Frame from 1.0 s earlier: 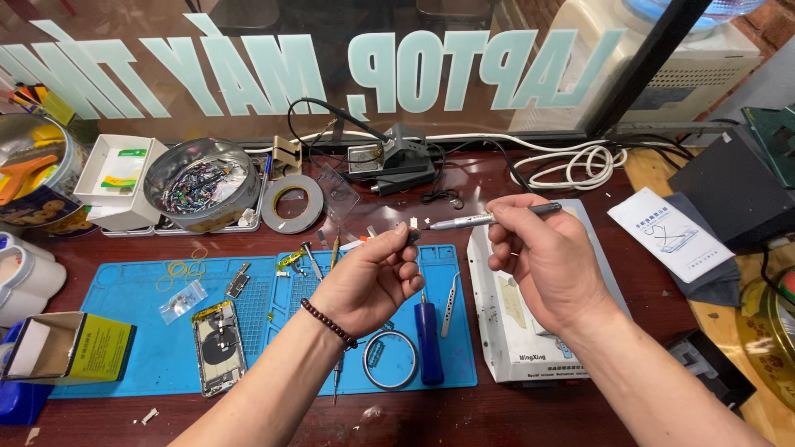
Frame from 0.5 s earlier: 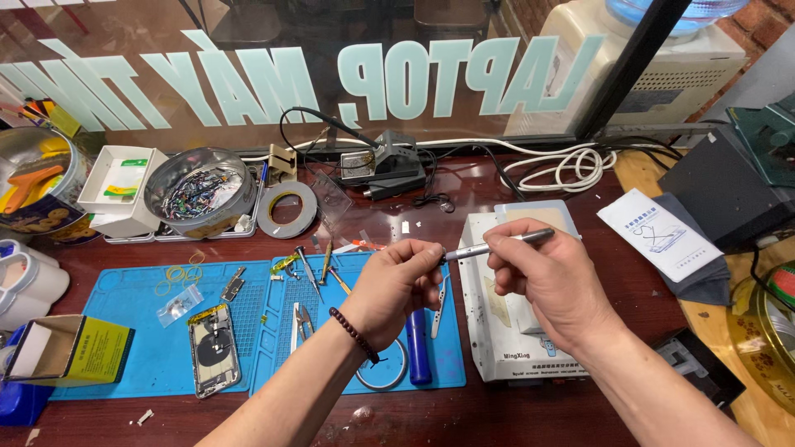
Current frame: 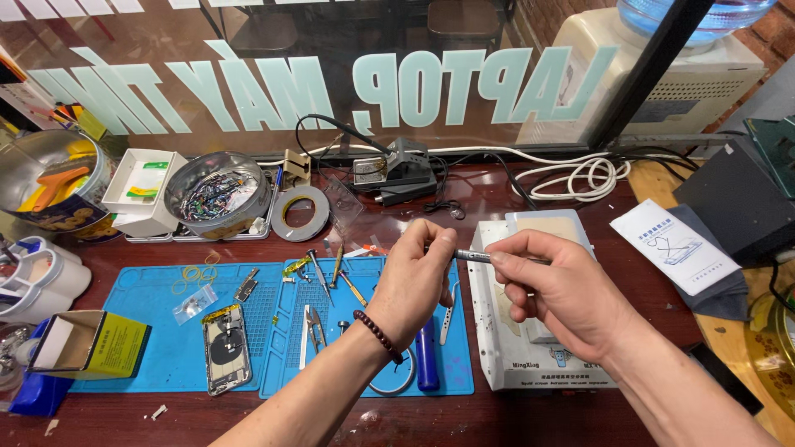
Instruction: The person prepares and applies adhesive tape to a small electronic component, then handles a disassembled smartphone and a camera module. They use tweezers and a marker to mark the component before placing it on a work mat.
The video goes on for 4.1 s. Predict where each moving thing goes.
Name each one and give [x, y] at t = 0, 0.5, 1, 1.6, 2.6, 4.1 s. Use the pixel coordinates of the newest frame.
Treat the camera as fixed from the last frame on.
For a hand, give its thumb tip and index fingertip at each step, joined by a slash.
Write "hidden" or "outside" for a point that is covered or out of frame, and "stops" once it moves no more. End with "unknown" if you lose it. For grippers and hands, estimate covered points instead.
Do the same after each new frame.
silver and black marker pen: [487, 258] [460, 264] [304, 269] [178, 336] [181, 350] [181, 350]
disassembled smartphone: [226, 349] [226, 349] [226, 349] [226, 349] [380, 247] [558, 279]
left hand: [450, 234]/[449, 253] [453, 255]/[450, 265] [310, 278]/[303, 276] [208, 333]/[179, 342] [385, 255]/[369, 226] [521, 275]/[508, 258]
right hand: [500, 259]/[488, 259] [492, 259]/[485, 261] [461, 231]/[455, 221] [443, 244]/[435, 243] [403, 252]/[398, 261] [574, 273]/[573, 258]

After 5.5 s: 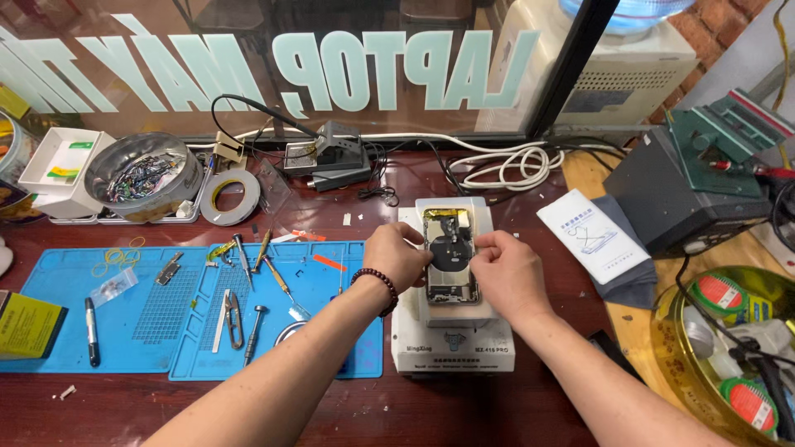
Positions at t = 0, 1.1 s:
left hand: [430, 256]/[424, 245] [427, 252]/[418, 225]

